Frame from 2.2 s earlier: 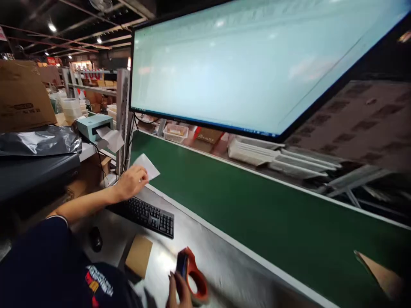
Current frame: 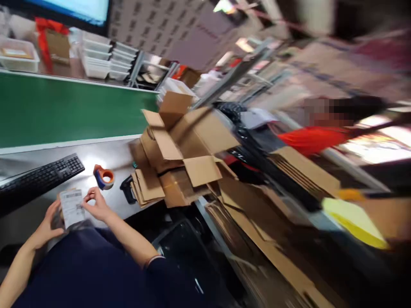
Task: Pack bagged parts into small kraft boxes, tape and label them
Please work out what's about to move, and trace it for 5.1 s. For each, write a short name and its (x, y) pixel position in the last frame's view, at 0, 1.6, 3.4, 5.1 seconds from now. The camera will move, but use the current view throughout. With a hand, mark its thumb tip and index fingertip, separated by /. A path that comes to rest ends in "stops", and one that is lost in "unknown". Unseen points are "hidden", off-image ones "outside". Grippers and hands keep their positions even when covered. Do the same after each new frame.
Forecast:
white shipping label: (73, 207) (70, 206) (99, 206) hidden
small kraft box: (72, 212) (70, 208) (100, 217) hidden
left hand: (67, 222)/(63, 200) (62, 207)/(59, 212) (99, 211)/(102, 199) (105, 201)/(105, 194)
right hand: (81, 204)/(88, 195) (80, 200)/(78, 191) unknown

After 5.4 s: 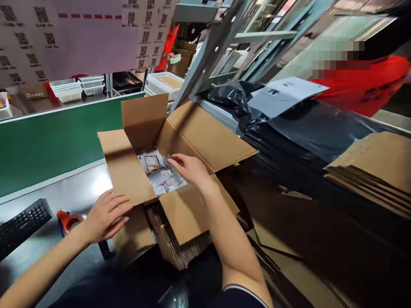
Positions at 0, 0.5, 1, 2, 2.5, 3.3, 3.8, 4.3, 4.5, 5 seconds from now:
small part in clear labeled bag: hidden hidden hidden (149, 163) (127, 173) outside outside outside outside outside
left hand: (122, 214)/(132, 203) (146, 212)/(147, 199) (149, 213)/(150, 200) (153, 208)/(155, 196) (121, 179)/(122, 176) outside outside outside outside outside
right hand: (166, 161)/(166, 159) (158, 161)/(157, 157) (151, 165)/(153, 158) (148, 161)/(150, 162) (127, 173)/(136, 172) outside outside outside outside outside

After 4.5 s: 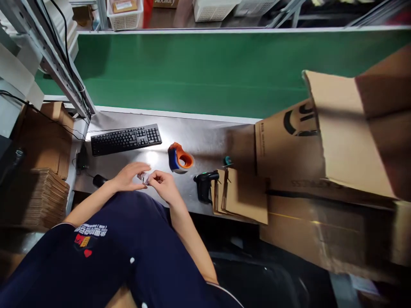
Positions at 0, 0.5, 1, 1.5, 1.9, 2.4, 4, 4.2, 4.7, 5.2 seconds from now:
small part in clear labeled bag: (145, 178) (146, 174) (143, 174) (146, 175) (144, 175) (147, 191) (147, 194) (147, 187) (148, 186) (150, 178)
left hand: (148, 187)/(149, 174) (147, 178)/(147, 173) (144, 175)/(141, 169) (145, 173)/(139, 174) (140, 174)/(138, 175) (136, 191)/(139, 190) (137, 198)/(136, 199) (141, 195)/(141, 184) (142, 186)/(147, 189) (147, 176)/(144, 179)
right hand: (147, 178)/(150, 182) (146, 175)/(148, 175) (147, 173)/(148, 175) (152, 171)/(151, 173) (149, 176)/(149, 177) (156, 195)/(152, 196) (153, 195)/(151, 194) (152, 188)/(151, 189) (149, 187)/(147, 187) (154, 173)/(153, 176)

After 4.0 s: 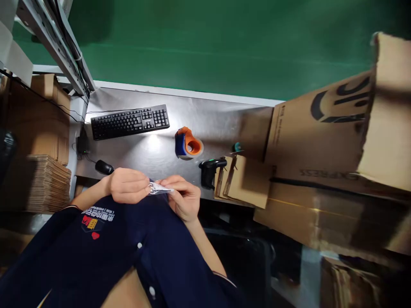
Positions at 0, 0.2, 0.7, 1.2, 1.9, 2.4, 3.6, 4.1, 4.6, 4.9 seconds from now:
small part in clear labeled bag: (159, 188) (158, 180) (159, 177) (159, 167) (150, 157) (147, 160) (166, 159) (167, 159) (157, 162) (163, 164)
left hand: (148, 192)/(147, 192) (152, 189)/(153, 177) (152, 177)/(157, 180) (156, 165)/(151, 167) (151, 160)/(145, 160) (151, 157)/(145, 161) (159, 161)/(162, 161) (167, 160)/(161, 159) (157, 159)/(153, 157) (164, 159)/(158, 157)
right hand: (166, 189)/(163, 188) (164, 180)/(163, 182) (160, 179)/(158, 178) (164, 162)/(161, 164) (151, 153)/(153, 158) (146, 158)/(151, 162) (166, 156)/(168, 162) (171, 157)/(173, 158) (155, 167)/(156, 157) (165, 172)/(170, 158)

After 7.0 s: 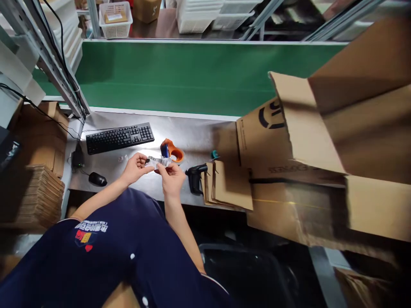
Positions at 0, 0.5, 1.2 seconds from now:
small part in clear labeled bag: (159, 162) (154, 159) (144, 168)
left hand: (155, 165)/(147, 160) (143, 156)/(143, 163) (141, 181)/(143, 175)
right hand: (158, 162)/(164, 171) (158, 160)/(160, 168) (145, 169)/(147, 172)

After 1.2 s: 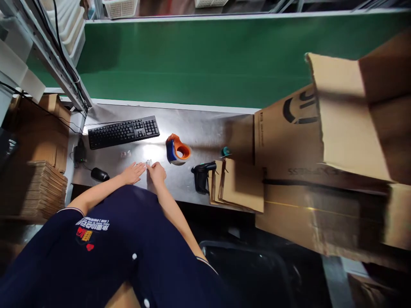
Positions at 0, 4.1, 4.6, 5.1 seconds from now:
small part in clear labeled bag: (147, 164) hidden (90, 176) (90, 176)

